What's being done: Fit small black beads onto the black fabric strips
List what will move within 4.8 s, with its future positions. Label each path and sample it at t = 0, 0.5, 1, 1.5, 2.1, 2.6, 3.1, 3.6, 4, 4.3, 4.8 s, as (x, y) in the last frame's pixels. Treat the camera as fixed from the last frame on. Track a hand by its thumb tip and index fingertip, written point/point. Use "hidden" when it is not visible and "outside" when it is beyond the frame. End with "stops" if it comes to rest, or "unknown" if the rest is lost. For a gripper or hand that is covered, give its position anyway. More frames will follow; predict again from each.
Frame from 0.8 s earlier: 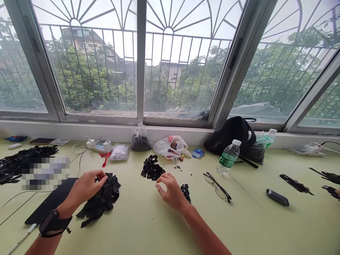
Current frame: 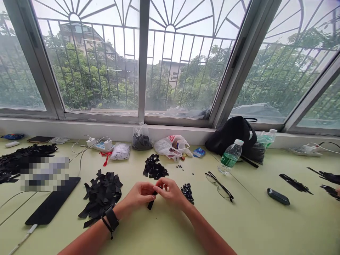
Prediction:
black fabric strip: (151, 202) (150, 189) (151, 182) (149, 184) (148, 185) (151, 184) (149, 179) (149, 180) (148, 187) (152, 186) (154, 195)
left hand: (158, 199)/(160, 193) (154, 186)/(153, 180) (152, 181)/(153, 174) (151, 183)/(153, 187) (147, 185)/(152, 186) (148, 184)/(147, 185) (148, 180)/(146, 183) (148, 181)/(147, 185) (153, 187)/(151, 193) (152, 185)/(150, 192) (153, 194)/(149, 199)
right hand: (154, 188)/(156, 191) (151, 195)/(152, 193) (157, 181)/(158, 189) (180, 183)/(180, 186) (186, 195)/(184, 194) (182, 190)/(182, 190) (159, 195)/(157, 197) (157, 195)/(156, 195) (153, 188)/(158, 193) (156, 185)/(161, 191) (159, 194)/(164, 197)

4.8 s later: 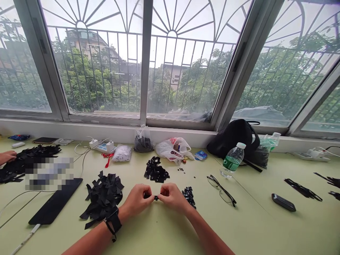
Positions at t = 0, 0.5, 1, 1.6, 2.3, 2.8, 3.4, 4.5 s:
left hand: (154, 197)/(150, 202) (153, 198)/(149, 202) (149, 199)/(150, 196) (156, 210)/(162, 191) (155, 198)/(161, 191) (157, 205)/(162, 189) (157, 207)/(162, 189) (159, 210)/(164, 193)
right hand: (160, 198)/(165, 200) (161, 200)/(165, 202) (160, 195)/(166, 194) (161, 190)/(167, 194) (157, 205)/(166, 202) (175, 179)/(176, 183) (190, 188)/(191, 190) (159, 195)/(158, 197)

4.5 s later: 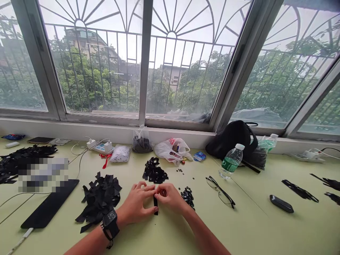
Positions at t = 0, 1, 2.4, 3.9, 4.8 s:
black fabric strip: (156, 204) (156, 203) (152, 188) (150, 186) (153, 183)
left hand: (157, 211)/(163, 194) (157, 209)/(159, 192) (152, 189)/(154, 187) (149, 183)/(149, 182) (145, 180)/(145, 179)
right hand: (158, 196)/(156, 198) (155, 197)/(156, 192) (154, 189)/(155, 188) (154, 188)/(153, 186) (156, 179)/(155, 186)

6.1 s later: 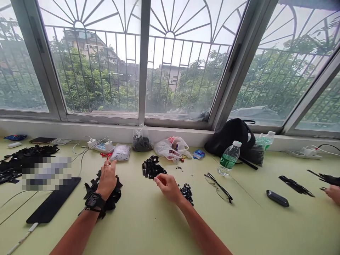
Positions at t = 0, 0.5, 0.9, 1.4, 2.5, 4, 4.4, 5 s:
black fabric strip: hidden (138, 180) (146, 189) (147, 182) (151, 183) (152, 187) (149, 188) (147, 183)
left hand: (109, 176)/(117, 163) (137, 174)/(138, 172) (148, 183)/(148, 180) (147, 180)/(146, 175) (150, 183)/(149, 186) (143, 175)/(145, 176) (152, 184)/(151, 189) (149, 181)/(148, 183)
right hand: (156, 179)/(158, 186) (153, 183)/(152, 178) (150, 187)/(148, 180) (150, 187)/(148, 180) (154, 182)/(152, 181) (154, 180)/(157, 187) (156, 178)/(159, 184) (180, 185)/(180, 184)

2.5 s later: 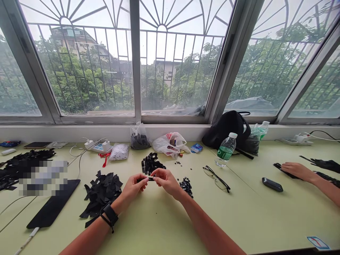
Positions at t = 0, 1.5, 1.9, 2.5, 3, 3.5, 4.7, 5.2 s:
black fabric strip: (150, 179) (152, 183) (149, 185) (147, 179) (147, 178) (150, 179) (155, 189) (154, 189)
left hand: (150, 179)/(149, 182) (143, 172)/(145, 173) (152, 180)/(151, 185) (149, 178)/(148, 179) (148, 178)/(146, 179) (150, 180)/(150, 180) (152, 188)/(152, 183) (151, 189)/(153, 184)
right hand: (153, 178)/(151, 177) (154, 176)/(157, 182) (155, 174)/(159, 180) (179, 179)/(179, 178) (165, 183)/(165, 183) (158, 178)/(156, 179) (161, 188)/(162, 191) (161, 188)/(162, 190)

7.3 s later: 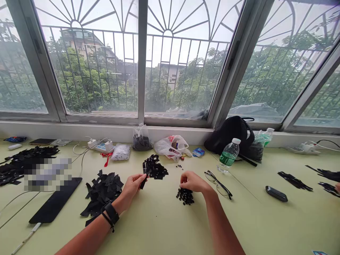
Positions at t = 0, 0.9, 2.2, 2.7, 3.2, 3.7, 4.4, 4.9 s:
black fabric strip: (143, 183) (143, 184) (149, 183) (151, 185) (152, 185) (152, 185) (150, 182) (151, 186)
left hand: (148, 174)/(149, 179) (147, 176)/(149, 179) (151, 185)/(153, 189) (154, 184)/(156, 190) (154, 185)/(154, 192) (154, 185)/(154, 192) (151, 179)/(154, 187) (150, 178)/(154, 181)
right hand: (183, 187)/(182, 186) (179, 183)/(180, 184) (152, 183)/(152, 180) (155, 186)/(154, 186) (154, 185)/(153, 186) (155, 186)/(154, 187) (155, 181)/(155, 183) (156, 183)/(154, 182)

